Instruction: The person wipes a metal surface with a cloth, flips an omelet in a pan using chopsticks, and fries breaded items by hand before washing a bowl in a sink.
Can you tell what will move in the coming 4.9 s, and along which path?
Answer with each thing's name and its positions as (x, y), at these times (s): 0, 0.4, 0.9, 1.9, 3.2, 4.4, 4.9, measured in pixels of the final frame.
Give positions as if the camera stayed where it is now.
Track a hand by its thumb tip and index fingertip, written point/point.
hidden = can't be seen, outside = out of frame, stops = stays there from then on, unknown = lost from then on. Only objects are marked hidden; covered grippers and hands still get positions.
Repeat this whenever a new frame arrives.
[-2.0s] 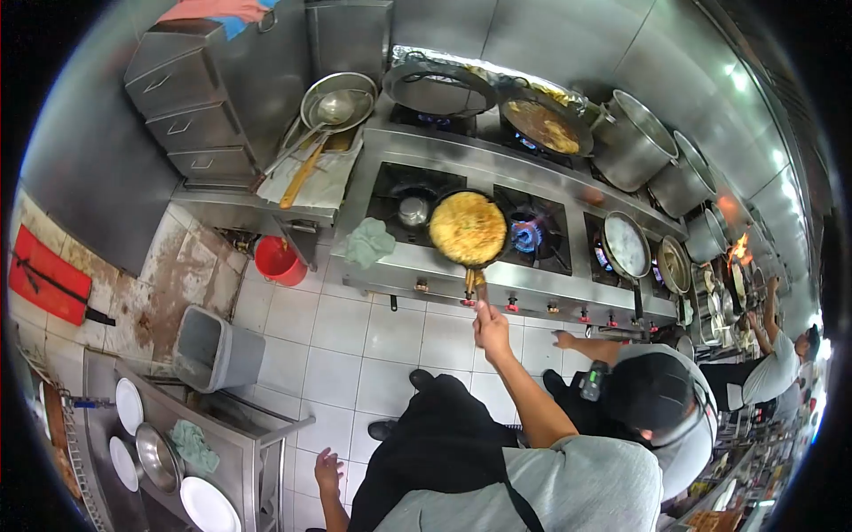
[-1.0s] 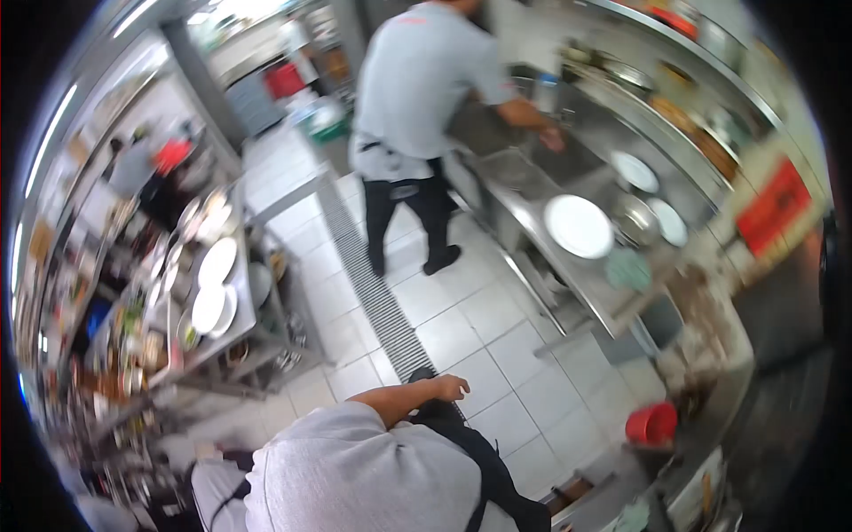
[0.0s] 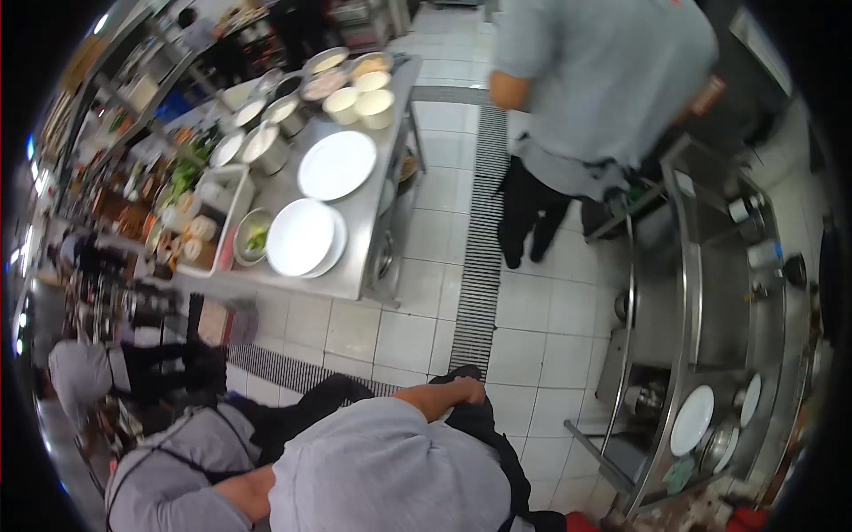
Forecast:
left hand: (478, 395)/(474, 395) (518, 365)/(516, 363) (568, 508)/(568, 501) outside outside outside outside
right hand: (519, 498)/(515, 496) (495, 521)/(493, 517) outside outside outside outside outside

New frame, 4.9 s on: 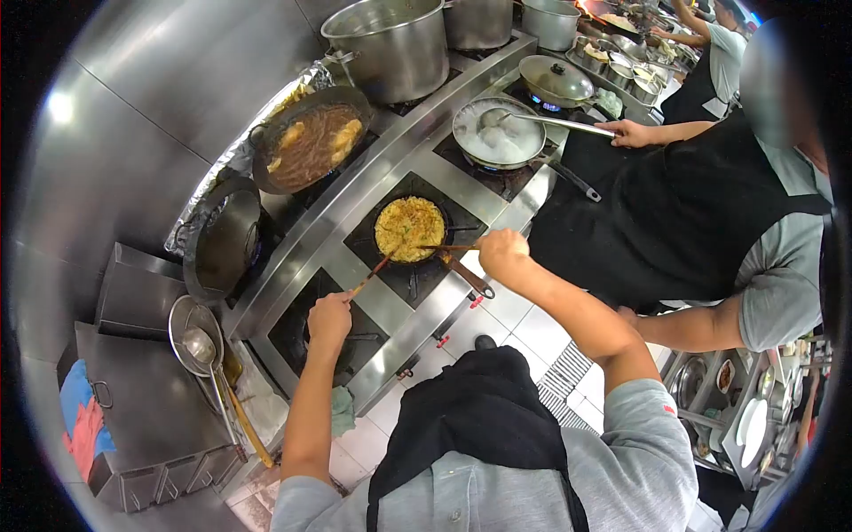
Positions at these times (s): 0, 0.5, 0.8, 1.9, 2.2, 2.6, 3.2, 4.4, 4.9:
long wooden chopstick: (370, 275) (362, 262) (377, 259) (371, 244) (378, 242) (369, 259) (396, 279) (402, 235) (384, 249)
long wooden chopstick: (451, 247) (438, 241) (445, 226) (420, 210) (431, 210) (416, 230) (458, 240) (454, 203) (453, 211)
left hand: (346, 302)/(351, 293) (342, 291)/(345, 284) (356, 291)/(360, 281) (362, 273)/(363, 264) (366, 269)/(368, 260) (354, 285)/(356, 276) (377, 307)/(381, 300) (392, 264)/(395, 253) (370, 282)/(374, 273)
right hand: (486, 252)/(489, 252) (483, 254)/(476, 249) (483, 234)/(480, 235) (459, 217)/(457, 218) (468, 217)/(465, 218) (457, 237)/(457, 237) (503, 235)/(499, 236) (494, 206)/(493, 206) (492, 216)/(493, 218)

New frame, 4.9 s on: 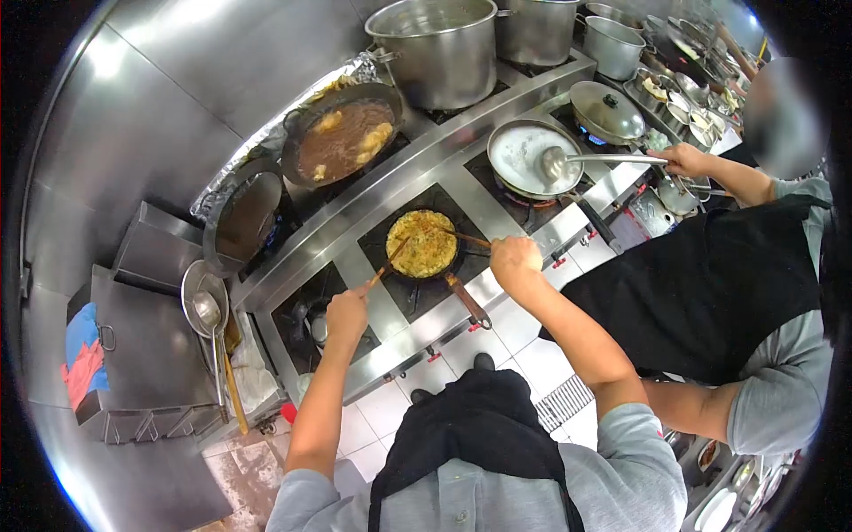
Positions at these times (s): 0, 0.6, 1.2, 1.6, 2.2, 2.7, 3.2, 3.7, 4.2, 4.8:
long wooden chopstick: (389, 262) (386, 262) (373, 279) (379, 274) (410, 254) (380, 254) (406, 253) (402, 269) (390, 262) (383, 274)
long wooden chopstick: (465, 237) (442, 237) (444, 256) (447, 273) (461, 237) (441, 238) (463, 250) (461, 269) (444, 252) (438, 258)
left hand: (364, 295)/(370, 287) (364, 298)/(369, 288) (352, 313)/(358, 302) (361, 305)/(366, 292) (388, 285)/(397, 274) (359, 291)/(365, 278) (384, 280)/(391, 268) (372, 294)/(381, 285) (366, 288)/(374, 278) (357, 296)/(366, 286)
right hand: (497, 254)/(499, 255) (478, 252)/(479, 253) (483, 274)/(481, 270) (488, 283)/(485, 279) (500, 255)/(501, 256) (477, 258)/(477, 254) (497, 278)/(500, 283) (484, 291)/(487, 291) (470, 291)/(479, 283) (466, 285)/(469, 282)

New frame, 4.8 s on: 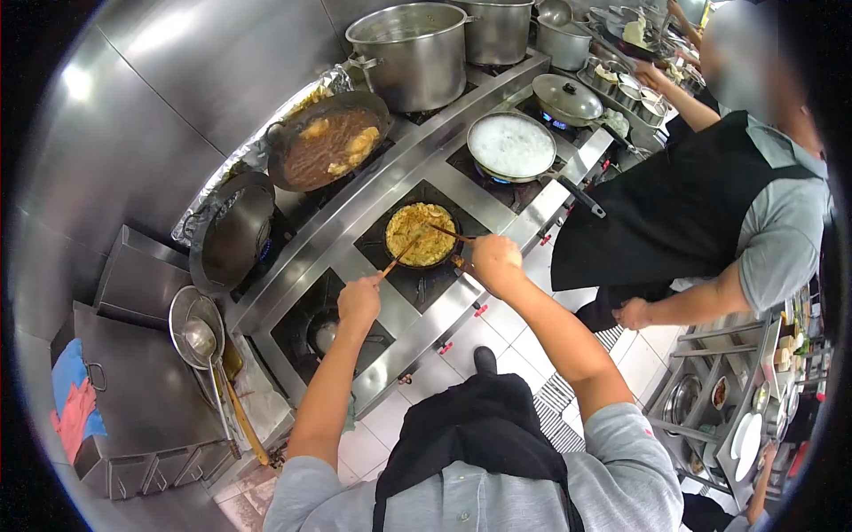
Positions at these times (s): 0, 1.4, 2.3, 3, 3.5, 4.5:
long wooden chopstick: (397, 261) (376, 262) (346, 350) (338, 430) (302, 499) (370, 531)
long wooden chopstick: (453, 234) (435, 258) (345, 402) (345, 448) (301, 493) (373, 529)
long-handled metal ladle: (213, 372) (213, 372) (213, 372) (213, 372) (213, 372) (189, 362)
left hand: (374, 286)/(380, 276) (356, 296)/(359, 285) (367, 398)/(370, 390) (376, 446)/(380, 447) (344, 495)/(347, 494) (379, 521)/(381, 522)
right hand: (484, 254)/(484, 252) (471, 273)/(471, 273) (458, 300)/(468, 276) (460, 300)/(474, 281) (400, 454)/(402, 449) (190, 419)/(194, 419)

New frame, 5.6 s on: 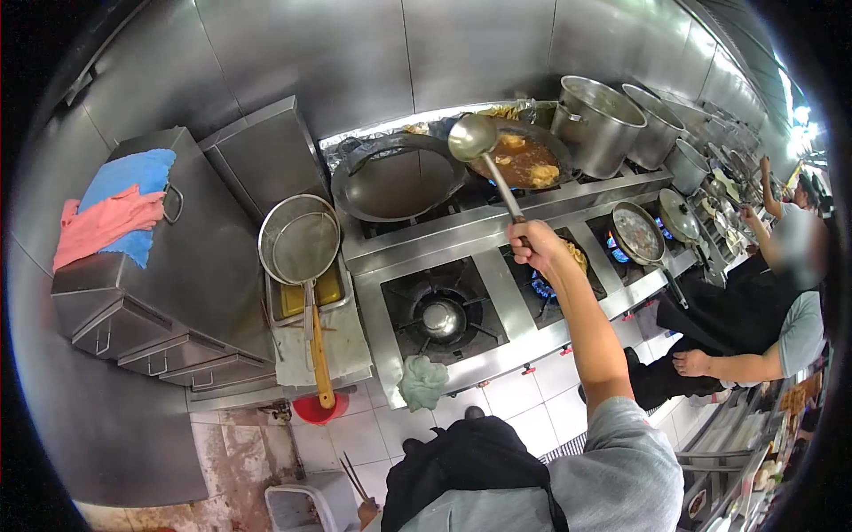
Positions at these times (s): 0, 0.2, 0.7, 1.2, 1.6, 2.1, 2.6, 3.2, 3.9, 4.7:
long wooden chopstick: (351, 477) (330, 466) (373, 501) (346, 460) (372, 482) (347, 445) (358, 480) (359, 493) (351, 462) (364, 463)
long wooden chopstick: (357, 475) (335, 461) (377, 497) (351, 456) (376, 479) (353, 442) (363, 478) (364, 489) (357, 459) (369, 460)
long-handled metal ladle: (495, 176) (470, 184) (468, 183) (488, 182) (582, 253) (596, 288) (555, 213) (429, 205) (441, 200) (456, 190)
left hand: (370, 495)/(371, 499) (356, 488)/(358, 493) (390, 508)/(391, 512) (363, 482)/(365, 488) (384, 499)/(384, 499) (357, 469)/(357, 475) (371, 498)/(371, 503) (377, 506)/(380, 511) (369, 483)/(371, 487) (377, 489)/(375, 489)
right hand: (510, 233)/(515, 232) (483, 232)/(489, 232) (482, 220)/(488, 219) (516, 226)/(519, 227) (597, 312)/(598, 313) (587, 359)/(589, 356) (551, 307)/(551, 299) (444, 271)/(447, 267) (462, 262)/(467, 263) (486, 248)/(490, 245)

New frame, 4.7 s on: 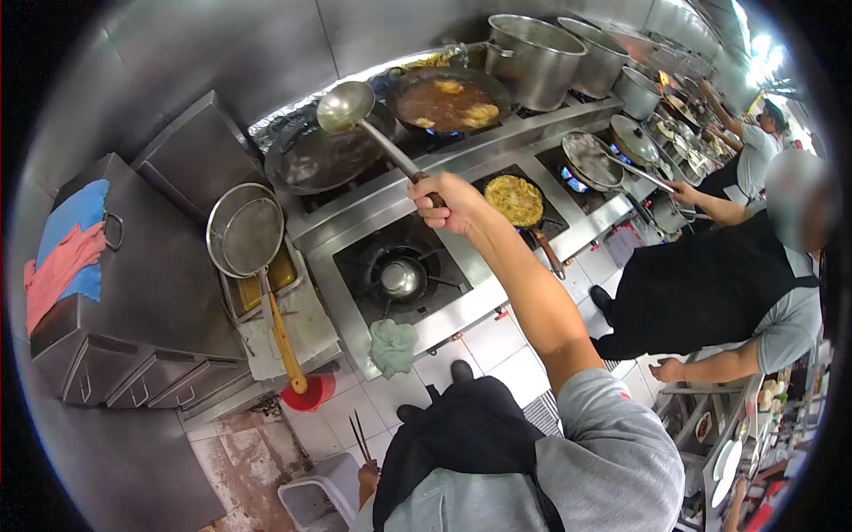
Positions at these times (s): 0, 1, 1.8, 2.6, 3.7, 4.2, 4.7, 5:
long wooden chopstick: (358, 440) (351, 411) (359, 425) (358, 424) (356, 434) (347, 420) (363, 446) (358, 443)
long wooden chopstick: (362, 436) (357, 408) (364, 421) (363, 421) (362, 431) (353, 416) (367, 442) (363, 440)
long-handled metal ladle: (385, 144) (543, 237) (561, 203) (577, 219) (573, 244) (558, 213) (523, 200) (521, 200)
left hand: (377, 464)/(375, 464) (363, 435)/(364, 439) (375, 448)/(378, 455) (370, 446)/(373, 453) (368, 455)/(369, 458) (362, 444)/(364, 448) (378, 464)/(377, 467) (376, 461)/(377, 464)
right hand: (415, 194)/(420, 190) (564, 315)/(564, 307) (572, 268)/(574, 265) (586, 292)/(587, 288) (576, 324)/(582, 320) (568, 292)/(570, 287) (532, 275)/(534, 268) (532, 284)/(533, 277)

